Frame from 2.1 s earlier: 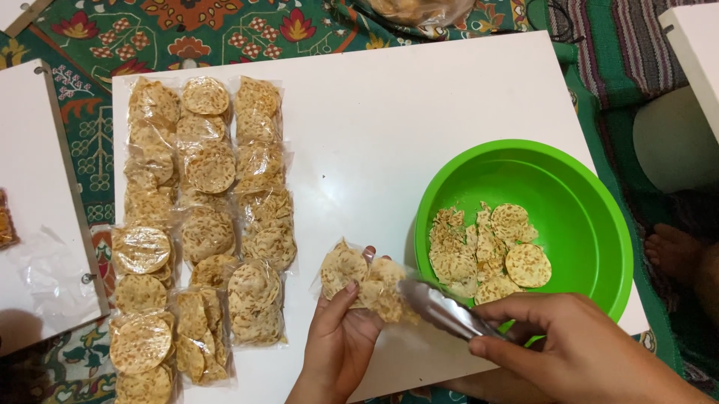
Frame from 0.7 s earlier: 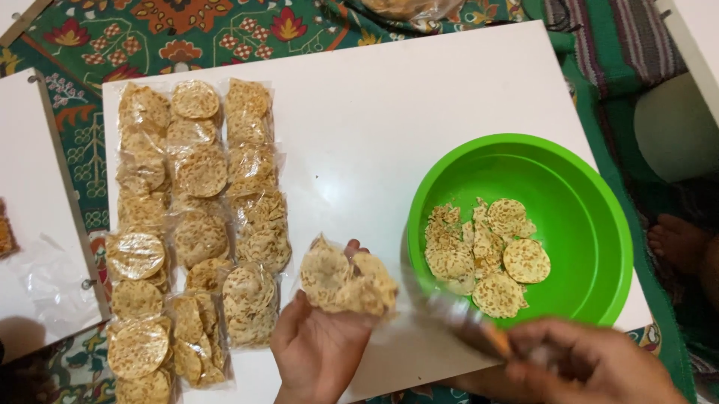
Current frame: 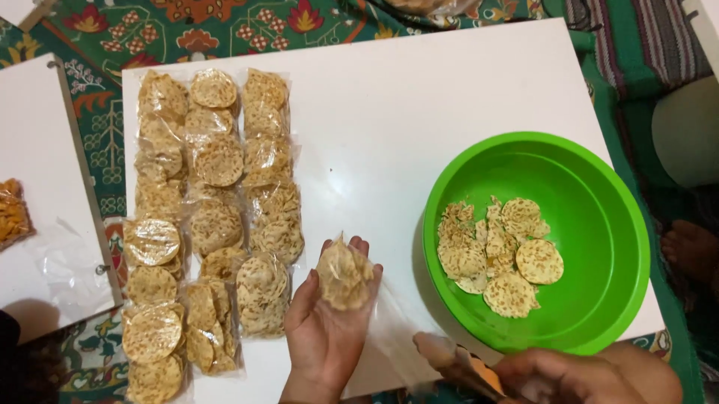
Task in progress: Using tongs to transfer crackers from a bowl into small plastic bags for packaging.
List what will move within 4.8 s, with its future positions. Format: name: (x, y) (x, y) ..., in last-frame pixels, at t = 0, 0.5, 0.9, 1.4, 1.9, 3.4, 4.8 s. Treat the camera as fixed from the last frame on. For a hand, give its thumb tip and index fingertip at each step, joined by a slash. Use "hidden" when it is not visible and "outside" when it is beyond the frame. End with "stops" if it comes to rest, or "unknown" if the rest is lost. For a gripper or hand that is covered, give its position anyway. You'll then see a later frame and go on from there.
metal tongs: (477, 376) (486, 369) (655, 300) (601, 312) (571, 297) (533, 346) (533, 342)
clear plastic bag of crackers: (362, 297) (361, 300) (369, 303) (379, 306) (376, 307) (354, 289) (358, 294)
large speckled cracker: (510, 295) (510, 295) (510, 295) (510, 295) (492, 285) (443, 333) hidden
left hand: (316, 277)/(333, 243) (332, 283)/(340, 251) (327, 283)/(342, 252) (337, 285)/(351, 244) (341, 285)/(349, 246) (309, 290)/(322, 250) (315, 284)/(334, 252)
right hand: outside/(502, 378) outside/(519, 367) (652, 344)/(693, 275) (617, 331)/(614, 309) (591, 315)/(589, 293) (594, 383)/(564, 360) (573, 378)/(559, 355)

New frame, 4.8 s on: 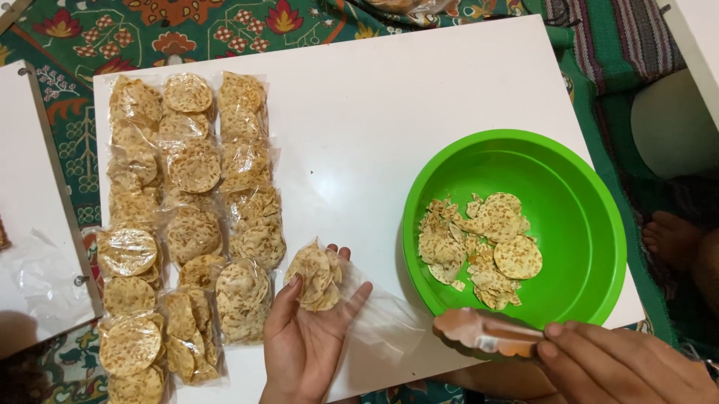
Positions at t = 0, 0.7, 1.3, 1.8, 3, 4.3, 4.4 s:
metal tongs: (517, 338) (510, 334) (501, 335) (535, 349) (566, 365) (585, 250) (576, 245)
clear plastic bag of crackers: (340, 294) (345, 293) (343, 290) (341, 296) (387, 344) (368, 323) (369, 326)
left hand: (296, 285)/(316, 252) (302, 280)/(321, 250) (303, 287)/(303, 243) (299, 282)/(299, 247) (329, 324)/(348, 305) (317, 342)/(333, 299) (318, 343)/(333, 301)
right hand: (557, 373)/(542, 350) (557, 361)/(522, 344) (555, 359)/(503, 346) (563, 391)/(551, 329) (594, 392)/(568, 348) (602, 276)/(630, 277) (588, 261)/(607, 258)

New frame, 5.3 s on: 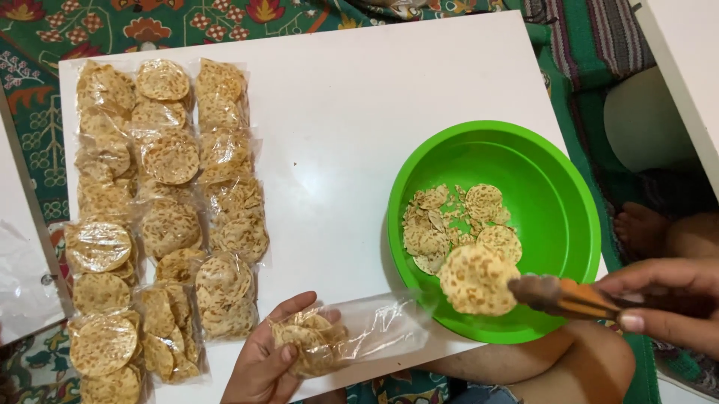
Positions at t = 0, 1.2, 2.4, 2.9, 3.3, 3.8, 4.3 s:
metal tongs: (579, 300) (532, 360) (513, 384) (519, 384) (526, 369) (537, 346) (504, 346)
clear plastic bag of crackers: (348, 333) (367, 363) (365, 364) (371, 358) (364, 363) (359, 337) (358, 351)
large speckled cracker: (479, 281) (398, 363) (412, 368) (418, 363) (403, 351) (377, 332) (375, 342)
left hand: (297, 348)/(311, 297) (304, 350)/(345, 317) (314, 347)/(351, 328) (309, 333)/(335, 326) (308, 341)/(359, 327) (278, 349)/(335, 303) (297, 374)/(344, 316)
right hand: (633, 327)/(600, 293) (549, 368)/(523, 328) (555, 360)/(524, 376) (557, 364)/(513, 387) unknown

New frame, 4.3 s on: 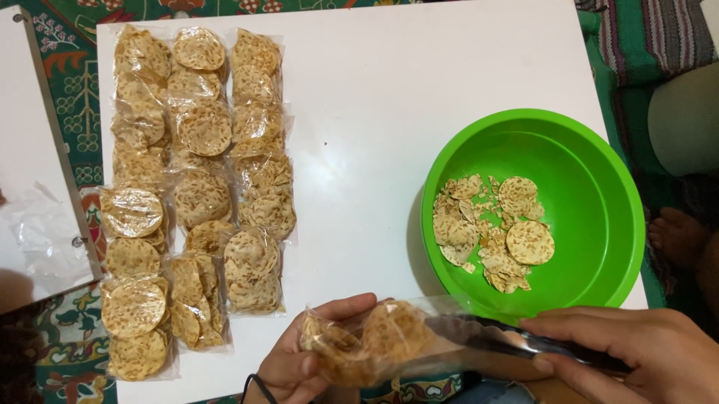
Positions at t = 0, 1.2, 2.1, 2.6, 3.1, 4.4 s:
metal tongs: (528, 345) (583, 336) (600, 316) (578, 350) (557, 361) (572, 240)
clear plastic bag of crackers: (382, 339) (368, 311) (383, 314) (388, 317) (393, 328) (372, 300)
large speckled cracker: (395, 331) (369, 305) (391, 307) (396, 312) (402, 320) (373, 293)
pale teardrop-shaped cracker: (455, 230) (455, 230) (455, 230) (455, 230) (455, 230) (502, 231)
left hand: (321, 357)/(367, 303) (306, 336)/(316, 262) (326, 345)/(338, 271) (331, 344)/(344, 274) (336, 339)/(354, 277) (317, 325)/(333, 267)
right hand: (560, 370)/(536, 327) (606, 375)/(580, 310) (637, 363)/(621, 299) (604, 396)/(587, 322) (592, 382)/(577, 345) (614, 256)/(600, 233)

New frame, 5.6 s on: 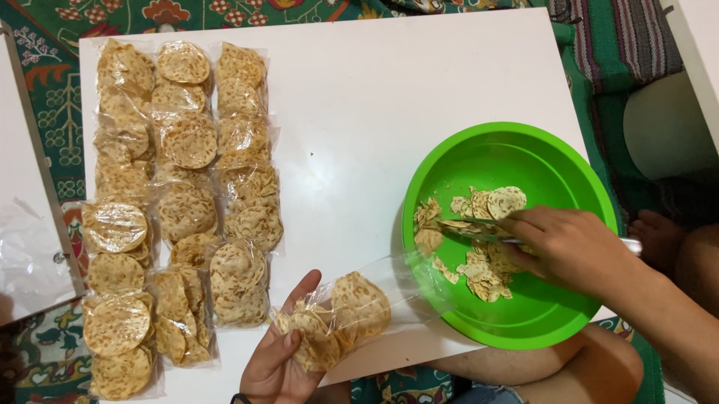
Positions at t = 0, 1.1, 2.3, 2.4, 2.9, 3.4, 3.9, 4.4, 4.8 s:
metal tongs: (500, 233) (543, 335) (448, 299) (442, 290) (466, 274) (465, 307) (474, 311) (530, 267) (582, 251)
clear plastic bag of crackers: (357, 312) (391, 341) (357, 306) (353, 303) (364, 299) (368, 316) (374, 322) (372, 311) (351, 293)
large speckled cracker: (361, 304) (396, 336) hidden hidden hidden hidden hidden hidden hidden
left hand: (302, 338)/(319, 277) (331, 352)/(351, 292) (321, 337)/(336, 270) (315, 339)/(333, 271) (313, 332)/(340, 274) (322, 354)/(348, 284) (330, 357)/(354, 289) (321, 345)/(339, 279) (302, 333)/(318, 272)
right hand: (517, 251)/(506, 221) (594, 327)/(563, 333) (471, 319)/(465, 309) (473, 312)/(458, 299) (504, 300)/(474, 272) (501, 328)/(471, 297) (507, 334)/(486, 318) (566, 290)/(537, 255) (616, 269)/(607, 240)

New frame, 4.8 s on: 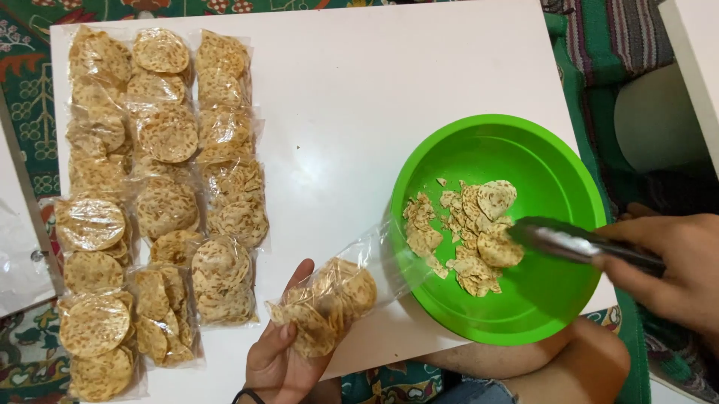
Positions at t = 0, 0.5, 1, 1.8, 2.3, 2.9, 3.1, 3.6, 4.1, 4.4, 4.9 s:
metal tongs: (579, 245) (538, 246) (534, 231) (540, 208) (556, 240) (542, 282) (538, 274) (522, 263) (537, 213) (544, 242) (526, 223)
round golden cracker: (500, 247) (500, 247) (495, 223) (489, 190) (484, 232) (473, 247) (473, 247) (473, 247) (470, 197) (459, 235) (459, 235)
right hand: (613, 264)/(604, 234) (553, 274)/(575, 254) (550, 259)/(565, 234) (563, 234)/(578, 223) (579, 267)/(587, 240) (576, 295)/(572, 286) (566, 271)/(565, 293) (544, 272)/(564, 288) (564, 241)/(562, 209) (571, 262)/(570, 240) (555, 231)/(547, 225)

